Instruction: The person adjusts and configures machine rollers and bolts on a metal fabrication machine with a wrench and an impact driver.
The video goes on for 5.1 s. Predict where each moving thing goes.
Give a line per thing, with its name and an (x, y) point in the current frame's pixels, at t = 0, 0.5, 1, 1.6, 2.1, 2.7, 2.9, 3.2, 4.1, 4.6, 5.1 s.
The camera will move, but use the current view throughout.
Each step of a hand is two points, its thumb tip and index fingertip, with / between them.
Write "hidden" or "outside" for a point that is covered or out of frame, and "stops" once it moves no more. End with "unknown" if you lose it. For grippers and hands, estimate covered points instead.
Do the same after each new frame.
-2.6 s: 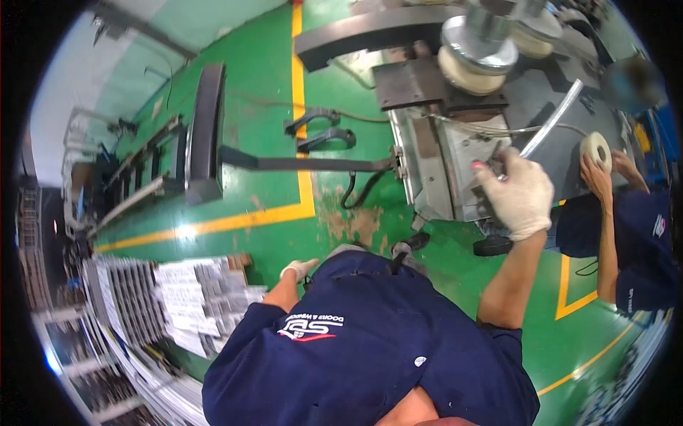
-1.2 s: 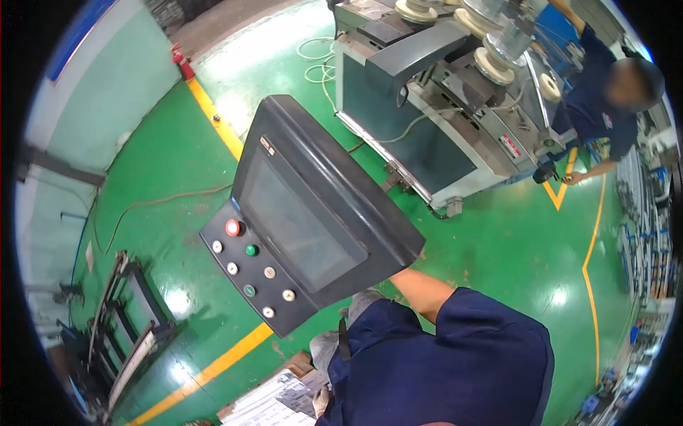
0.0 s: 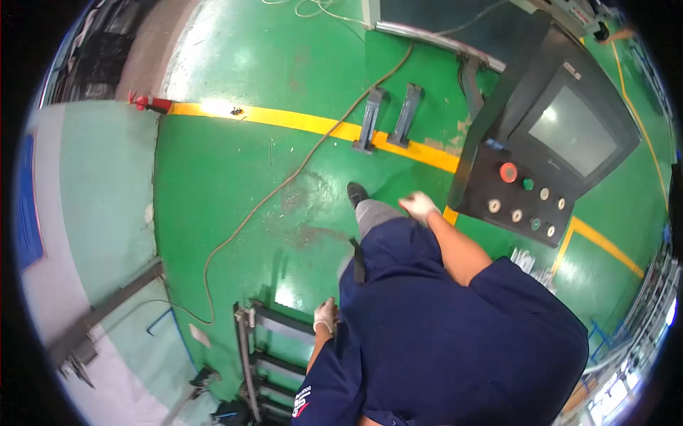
gray curved metal support bracket: (369, 119) (369, 119) (369, 119) (378, 118) (361, 100) (377, 8) outside hidden hidden hidden hidden
left hand: (332, 295)/(332, 297) (249, 181)/(250, 184) (216, 82)/(216, 88) (222, 144)/(220, 152) (218, 143)/(216, 152) (302, 28)/(313, 50) outside outside outside outside outside
right hand: (400, 203)/(405, 202) (367, 142)/(372, 151) (347, 109)/(349, 120) (381, 101)/(380, 109) (360, 89)/(363, 93) outside unknown

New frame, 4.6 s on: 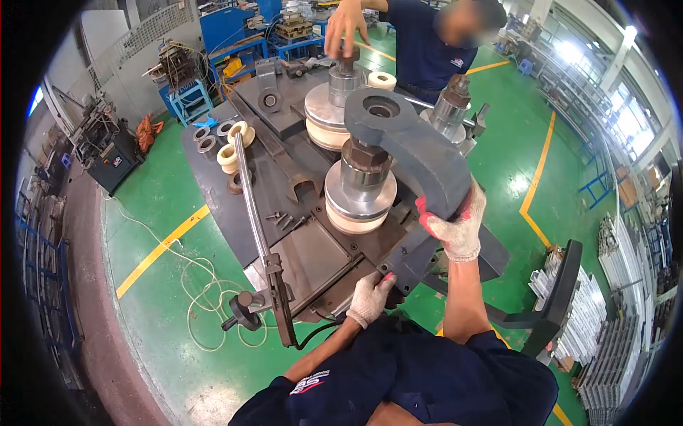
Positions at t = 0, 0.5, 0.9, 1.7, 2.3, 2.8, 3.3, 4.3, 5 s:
gray curved metal support bracket: (438, 176) (432, 169) (431, 152) (414, 148) (429, 171) (426, 174) hidden hidden (436, 205)
left hand: (394, 277)/(395, 281) (386, 273)/(381, 280) (352, 100)/(352, 81) (358, 114)/(362, 96) (355, 108)/(366, 94) (356, 101)/(373, 94) unknown
right hand: (422, 217)/(437, 170) (428, 209)/(436, 169) (430, 203)/(441, 168) (421, 217)/(443, 174) (419, 216)/(437, 171) (416, 215)/(435, 170) unknown

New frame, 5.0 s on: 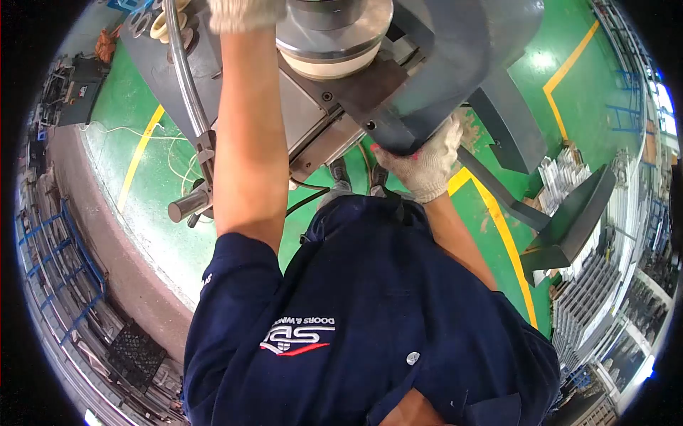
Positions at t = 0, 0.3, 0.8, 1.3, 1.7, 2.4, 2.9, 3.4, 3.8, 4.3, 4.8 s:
gray curved metal support bracket: (470, 48) (418, 44) (363, 27) (334, 25) (324, 47) (312, 49) (425, 24) outside (461, 15) stops
steel socket bolt: (247, 74) (247, 74) (247, 74) (247, 74) (247, 74) (247, 74) (247, 74) (247, 74) (247, 74) (258, 82) (271, 92)
steel socket bolt: (235, 76) (235, 76) (235, 76) (235, 76) (235, 76) (235, 76) (235, 76) (235, 76) (235, 76) (235, 76) (274, 105)
right hand: (378, 149)/(442, 100) (379, 135)/(442, 95) (461, 111)/(458, 89) (450, 95)/(433, 86) (445, 93)/(430, 87) (440, 98)/(429, 95) (443, 110)/(435, 99) (444, 112)/(437, 103) (387, 186)/(397, 182) (250, 75)/(244, 64) (256, 88)/(253, 83)

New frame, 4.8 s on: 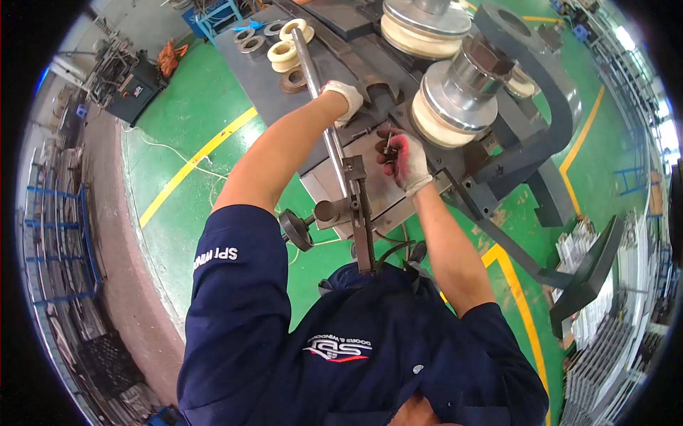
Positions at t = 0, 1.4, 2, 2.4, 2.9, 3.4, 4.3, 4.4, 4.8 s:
steel socket bolt: (388, 147) (434, 200) (527, 163) (501, 158) hidden hidden hidden hidden hidden
steel socket bolt: (391, 158) (448, 210) (534, 183) hidden hidden hidden hidden hidden (528, 173)
steel socket bolt: hidden hidden hidden hidden hidden (416, 188) (435, 186) (431, 185) (420, 187)
left hand: (333, 122)/(344, 111) (365, 126)/(358, 122) (396, 103)/(383, 112) (430, 166)/(416, 177) (420, 193)/(413, 196) (428, 197)/(423, 197) (431, 181)/(438, 177) (425, 180)/(435, 176) (415, 183)/(422, 178)
right hand: (387, 138)/(381, 134) (439, 208)/(438, 196) (532, 175)/(530, 164) (509, 162)/(503, 151) (506, 164)/(501, 154) (508, 163)/(502, 154) (509, 163)/(505, 161) (507, 162)/(505, 161) (528, 178)/(525, 167)

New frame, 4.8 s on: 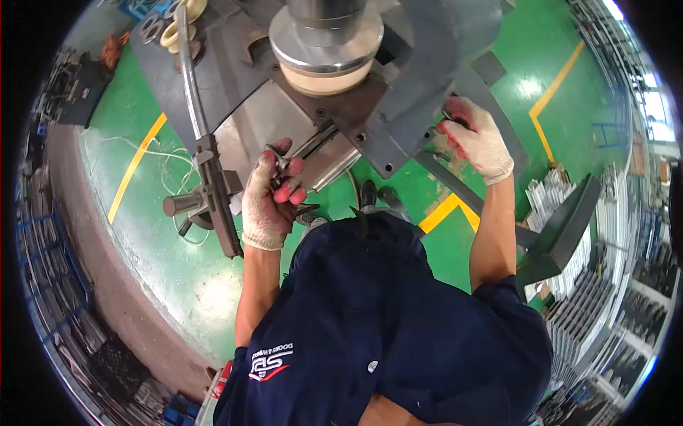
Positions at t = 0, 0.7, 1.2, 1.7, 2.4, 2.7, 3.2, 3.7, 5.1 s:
steel socket bolt: (448, 117) (428, 131) hidden hidden hidden hidden (431, 131) hidden hidden
steel socket bolt: (276, 155) (282, 155) (303, 159) (310, 170) (320, 185) (321, 190) (322, 201) (343, 192) (454, 136)
steel socket bolt: (277, 179) (283, 176) (301, 175) hidden hidden hidden (313, 222) hidden hidden
left hand: (263, 153)/(284, 143) (269, 153)/(290, 142) (292, 149)/(310, 141) (336, 144)/(348, 149) (317, 173)/(328, 178) (296, 188)/(310, 191) (309, 196)/(326, 188) (334, 191)/(353, 182) (360, 146)/(356, 126)
right hand: (446, 124)/(445, 110) (430, 138)/(434, 127) (421, 138)/(432, 133) (423, 135)/(427, 139) (415, 131)/(426, 131) (415, 131)/(427, 128) (424, 128)/(431, 125) (379, 196)/(398, 177) (459, 150)/(460, 135)

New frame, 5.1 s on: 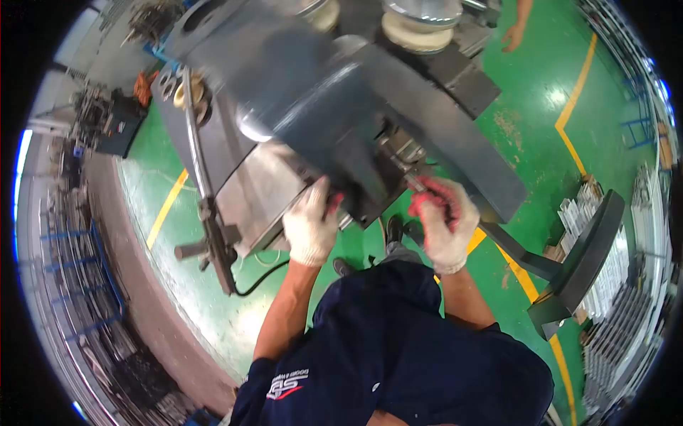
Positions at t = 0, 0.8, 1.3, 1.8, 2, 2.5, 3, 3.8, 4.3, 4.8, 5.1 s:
steel socket bolt: (416, 185) (486, 123) (540, 112) (527, 109) (524, 106) (528, 107) (523, 132) (388, 175) (321, 199) (320, 193) (314, 199)
left hand: (334, 200)/(327, 183) (328, 207)/(325, 211) (326, 206)/(315, 205) (319, 218)/(306, 216) (323, 206)/(314, 211) (331, 210)/(328, 208) (340, 201)/(324, 181) (329, 208)/(316, 185) (346, 216)/(354, 212) (341, 202)/(367, 192) (349, 200)/(372, 193)
right hand: (423, 200)/(424, 183) (496, 132)/(488, 125) (550, 119)/(543, 113) (538, 111)/(528, 110) (536, 109)/(527, 108) (540, 109)/(529, 107) (545, 125)/(515, 120) (313, 211)/(316, 189) (320, 202)/(323, 188) (323, 200)/(324, 185) (313, 204)/(316, 189)

